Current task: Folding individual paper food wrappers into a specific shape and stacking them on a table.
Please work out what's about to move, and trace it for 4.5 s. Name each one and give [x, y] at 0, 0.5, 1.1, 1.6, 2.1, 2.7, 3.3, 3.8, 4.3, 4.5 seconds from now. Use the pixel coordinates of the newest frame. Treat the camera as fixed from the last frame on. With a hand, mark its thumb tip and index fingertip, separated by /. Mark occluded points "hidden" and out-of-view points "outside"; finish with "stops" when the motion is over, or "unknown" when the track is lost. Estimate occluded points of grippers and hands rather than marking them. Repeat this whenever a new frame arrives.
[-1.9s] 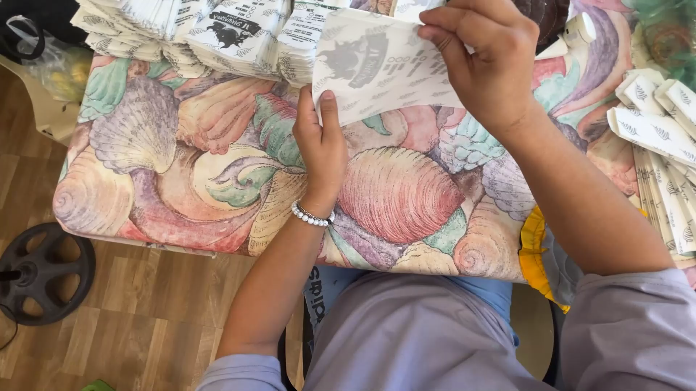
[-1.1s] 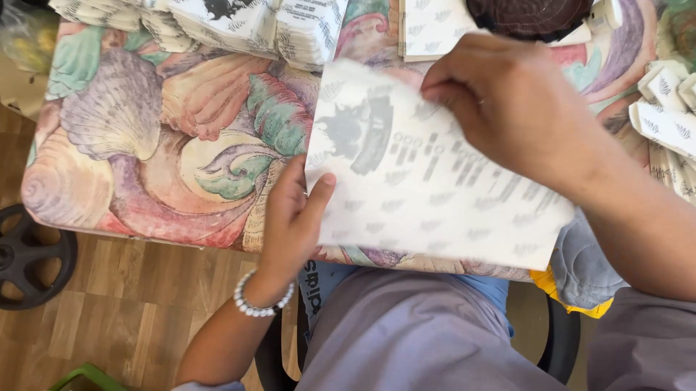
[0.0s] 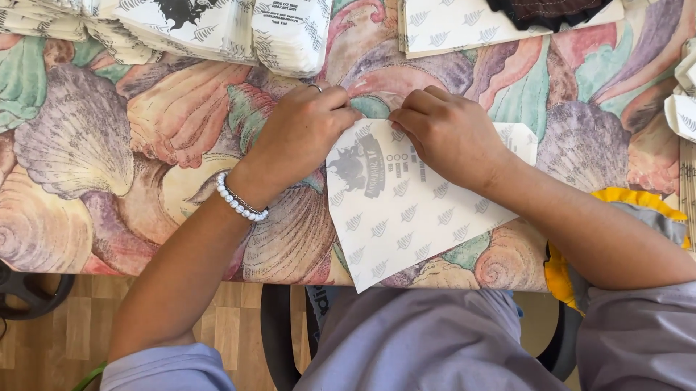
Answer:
left hand: [352, 119]/[349, 124] [350, 124]/[345, 122] [341, 127]/[342, 129] [341, 130]/[339, 136] [357, 159]/[371, 128] [365, 167]/[376, 128] [363, 168]/[394, 129] [363, 169]/[395, 134] [365, 160]/[409, 129] [365, 158]/[410, 130]
right hand: [399, 120]/[402, 124] [410, 125]/[410, 131] [405, 135]/[398, 130] [399, 138]/[382, 134] [406, 139]/[376, 129] [500, 131]/[468, 121] [501, 145]/[445, 129] [494, 144]/[435, 131] [495, 142]/[451, 130] [497, 142]/[461, 129]

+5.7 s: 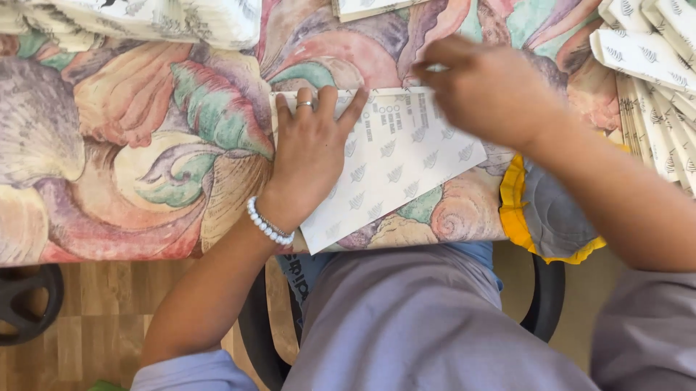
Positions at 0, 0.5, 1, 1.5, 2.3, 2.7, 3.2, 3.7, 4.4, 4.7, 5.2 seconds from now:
white printed paper wrapper: [372, 154] [374, 152] [371, 153] [372, 153] [370, 24] [409, 116] [389, 126] [386, 138] [398, 140] stops
left hand: [327, 126]/[362, 88] [317, 123]/[341, 98] [314, 120]/[347, 90] [368, 127]/[357, 85] [304, 90]/[309, 71] [163, 207]/[211, 82] [303, 112]/[311, 107] [299, 141]/[312, 126] [323, 188]/[323, 177] stops
right hand: [445, 79]/[418, 76] [476, 106]/[463, 97] [423, 102]/[415, 106] [455, 85]/[447, 90] [420, 71]/[435, 42] [462, 87]/[431, 33] [399, 78]/[378, 71] [359, 204]/[346, 193] [354, 194]/[346, 188] [352, 178]/[349, 179] [365, 176]/[364, 178]

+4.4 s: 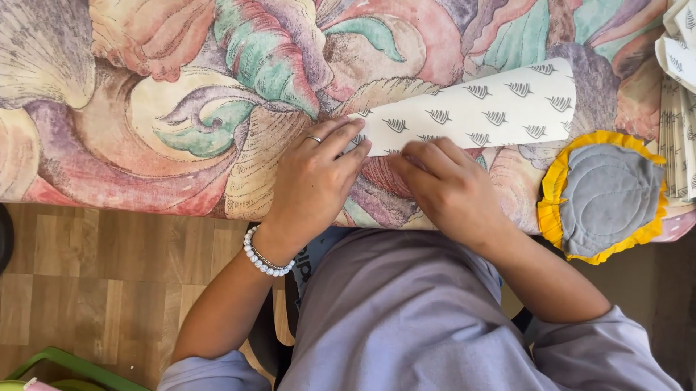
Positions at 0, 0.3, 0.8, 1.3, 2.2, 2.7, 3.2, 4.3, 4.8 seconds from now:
left hand: [369, 156]/[368, 144] [368, 153]/[370, 144] [366, 152]/[366, 145] [369, 148]/[365, 145] [370, 158]/[385, 157] [369, 153]/[381, 142] [357, 158]/[374, 153] [370, 154]/[392, 139] [383, 153]/[401, 138]
right hand: [403, 166]/[393, 159] [402, 149]/[395, 150] [417, 149]/[412, 151] [428, 145]/[423, 149] [459, 148]/[455, 148] [468, 147]/[468, 149] [411, 136]/[387, 117] [484, 142]/[478, 142] [487, 136]/[469, 137]

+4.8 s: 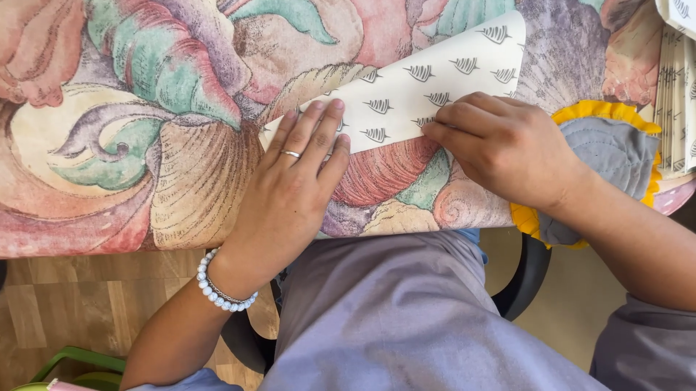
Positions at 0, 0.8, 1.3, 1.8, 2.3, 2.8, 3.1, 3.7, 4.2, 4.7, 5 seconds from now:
left hand: [324, 163]/[346, 140] [333, 152]/[338, 149] [328, 157]/[342, 138] [298, 167]/[380, 130] [318, 161]/[393, 136] [333, 149]/[380, 112] [344, 149]/[382, 102] [348, 151]/[395, 110] [319, 158]/[355, 130] [290, 166]/[371, 145] [295, 166]/[373, 146]
right hand: [449, 126]/[429, 128] [468, 128]/[459, 124] [362, 106]/[348, 85] [527, 6]/[499, 12] [478, 129]/[457, 122] [480, 124]/[467, 118] [447, 103]/[403, 65] [493, 39]/[499, 10] [475, 125]/[452, 125] [470, 139]/[414, 131] [454, 122]/[396, 103]

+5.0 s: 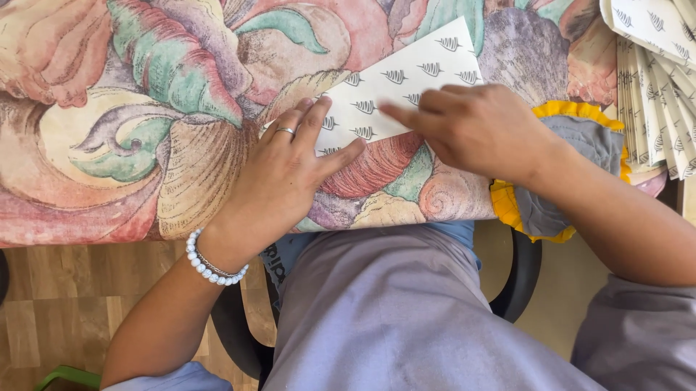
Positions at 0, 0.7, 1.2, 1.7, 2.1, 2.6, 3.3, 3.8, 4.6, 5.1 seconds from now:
white printed paper wrapper: [386, 96] [389, 95] [373, 102] outside outside stops
left hand: [293, 159]/[363, 141] [292, 159]/[359, 133] [326, 98]/[311, 84] [366, 26]/[398, 45] outside outside outside outside outside outside
right hand: [436, 119]/[383, 102] [466, 28]/outside [356, 81]/[369, 73] outside outside outside outside outside outside outside

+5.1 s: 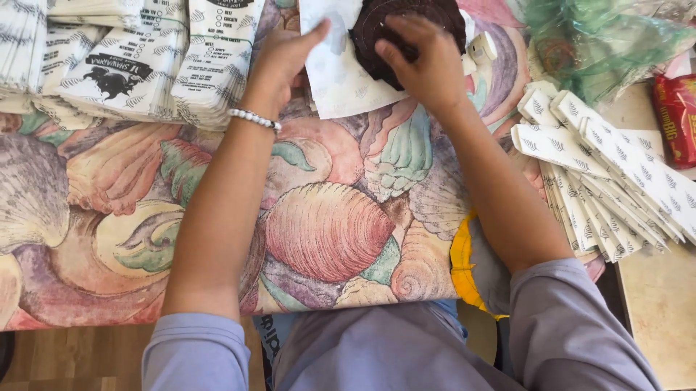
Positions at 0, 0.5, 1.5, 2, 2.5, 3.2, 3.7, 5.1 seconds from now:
white printed paper wrapper: [348, 65] [340, 76] [321, 102] [316, 114] [323, 106] [328, 108] [324, 102] [311, 106]
dark brown round pot holder: [408, 36] [421, 33] [411, 57] [411, 57] [411, 57] [411, 57] [411, 57] hidden
right hand: [375, 44]/[384, 19] [385, 47]/[397, 19] [394, 102]/[408, 60] [397, 106]/[420, 52] [395, 106]/[423, 50] [397, 106]/[419, 56] [397, 113]/[422, 62] [381, 91]/[423, 38]

